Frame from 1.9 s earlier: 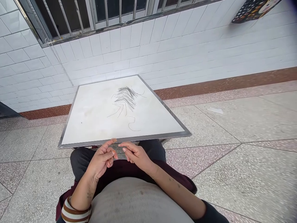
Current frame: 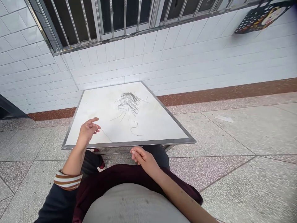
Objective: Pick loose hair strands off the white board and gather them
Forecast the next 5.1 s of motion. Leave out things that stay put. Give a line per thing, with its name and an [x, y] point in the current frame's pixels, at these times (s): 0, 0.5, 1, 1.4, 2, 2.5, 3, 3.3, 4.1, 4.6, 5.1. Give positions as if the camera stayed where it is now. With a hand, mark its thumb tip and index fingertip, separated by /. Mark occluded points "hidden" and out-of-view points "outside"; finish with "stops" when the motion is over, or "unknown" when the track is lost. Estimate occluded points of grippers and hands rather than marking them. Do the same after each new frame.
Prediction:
S-curved hair strand: [133, 128] [133, 128] [133, 128] [133, 128] [133, 128] [134, 123] [134, 125] [133, 126] [121, 141] [123, 148] [123, 136]
fine pale hair strand: [106, 136] [113, 140] hidden hidden hidden hidden hidden hidden hidden hidden hidden
left hand: [100, 126]/[99, 119] [109, 132]/[109, 124] [106, 127]/[105, 124] [100, 132]/[101, 129] [100, 133]/[101, 130] [101, 133]/[101, 130] [100, 132]/[101, 130] [101, 132]/[101, 129] [119, 138]/[118, 132] [117, 139]/[117, 132] [115, 139]/[115, 134]
right hand: [131, 151]/[130, 154] [119, 147]/[117, 149] [125, 142]/[124, 145] [125, 120]/[125, 121] [140, 118]/[138, 119] [138, 123]/[138, 124] [138, 125]/[138, 125] [136, 127]/[136, 126] [125, 136]/[122, 138] [123, 144]/[121, 140] [140, 132]/[137, 130]

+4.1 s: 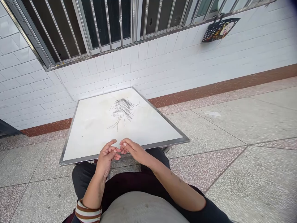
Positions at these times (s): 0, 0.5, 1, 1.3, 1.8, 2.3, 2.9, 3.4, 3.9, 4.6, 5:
S-curved hair strand: [119, 151] [122, 158] [120, 145] [123, 140] [118, 152] [132, 167] [114, 180] [122, 160] [124, 157] [127, 160] [116, 157]
left hand: [117, 148]/[116, 141] [115, 149]/[114, 142] [113, 150]/[112, 143] [109, 149]/[108, 142] [113, 150]/[113, 143] [112, 146]/[113, 141] [116, 149]/[117, 141] [123, 157]/[120, 145] [118, 152]/[114, 146] [121, 154]/[116, 146] [112, 148]/[108, 143]
right hand: [123, 145]/[120, 147] [122, 154]/[119, 149] [137, 139]/[133, 138] [130, 143]/[128, 141] [123, 153]/[120, 151] [126, 149]/[123, 151] [118, 154]/[119, 157] [121, 150]/[122, 154] [128, 147]/[125, 142] [127, 147]/[124, 147] [120, 152]/[120, 155]

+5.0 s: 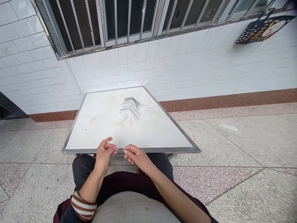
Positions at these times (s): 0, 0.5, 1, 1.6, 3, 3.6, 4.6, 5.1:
S-curved hair strand: [120, 154] [110, 138] [108, 127] [106, 125] stops
long wavy hair strand: [119, 123] [119, 123] [119, 123] [119, 123] [114, 130] [116, 139] [115, 143] [114, 141]
left hand: [116, 144]/[112, 138] [106, 129]/[104, 127] [104, 121]/[104, 121] [101, 125]/[101, 121] [103, 130]/[104, 127] [114, 140]/[113, 132] [111, 140]/[113, 135] [110, 140]/[112, 135]
right hand: [124, 149]/[123, 152] [114, 136]/[114, 136] [115, 135]/[115, 137] [116, 134]/[115, 136] [120, 121]/[120, 120] [118, 136]/[115, 135] [121, 140]/[116, 140] [121, 139]/[116, 139]

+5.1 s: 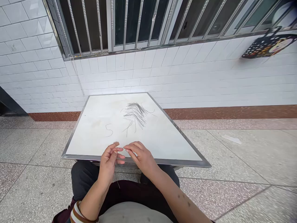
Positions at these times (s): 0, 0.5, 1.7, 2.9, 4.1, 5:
long wavy hair strand: [122, 151] [120, 183] [123, 182] [129, 150] [127, 156] [130, 162]
left hand: [117, 149]/[118, 143] [122, 153]/[120, 145] [124, 154]/[122, 145] [126, 163]/[126, 147] [133, 159]/[124, 145] [132, 161]/[126, 144]
right hand: [129, 149]/[123, 149] [130, 150]/[126, 150] [131, 150]/[128, 151] [134, 150]/[131, 153] [134, 151]/[126, 149] [133, 156]/[130, 159]

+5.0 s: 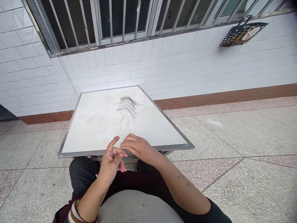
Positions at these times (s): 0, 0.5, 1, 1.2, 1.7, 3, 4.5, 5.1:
long wavy hair strand: [122, 152] [122, 152] [122, 152] [124, 150] [121, 155] [120, 157] [112, 152] [111, 142]
left hand: [123, 151]/[118, 137] [124, 151]/[119, 138] [123, 152]/[118, 139] [124, 153]/[119, 141] [123, 154]/[116, 140] [122, 155]/[115, 141] [109, 147]/[110, 141] [110, 148]/[110, 143]
right hand: [124, 146]/[121, 150] [125, 146]/[122, 153] [126, 145]/[121, 152] [127, 143]/[122, 146] [125, 149]/[120, 152] [121, 150]/[120, 155] [117, 156]/[114, 155] [116, 157]/[112, 158]

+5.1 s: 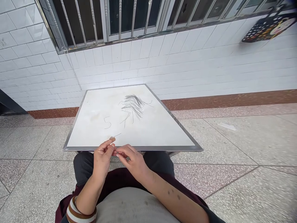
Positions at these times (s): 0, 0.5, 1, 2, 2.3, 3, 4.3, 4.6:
long wavy hair strand: [116, 138] [116, 148] [121, 148] [122, 148] [123, 148] [122, 142] [123, 144] [123, 144]
left hand: [115, 144]/[115, 139] [116, 148]/[117, 142] [123, 148]/[122, 141] [125, 150]/[122, 141] [125, 149]/[122, 141] [126, 147]/[121, 139] [126, 145]/[121, 137] [125, 144]/[120, 136]
right hand: [120, 153]/[116, 153] [121, 155]/[117, 158] [126, 152]/[124, 155] [127, 151]/[125, 154] [128, 151]/[125, 153] [130, 146]/[127, 149] [130, 139]/[128, 143] [131, 139]/[129, 142]

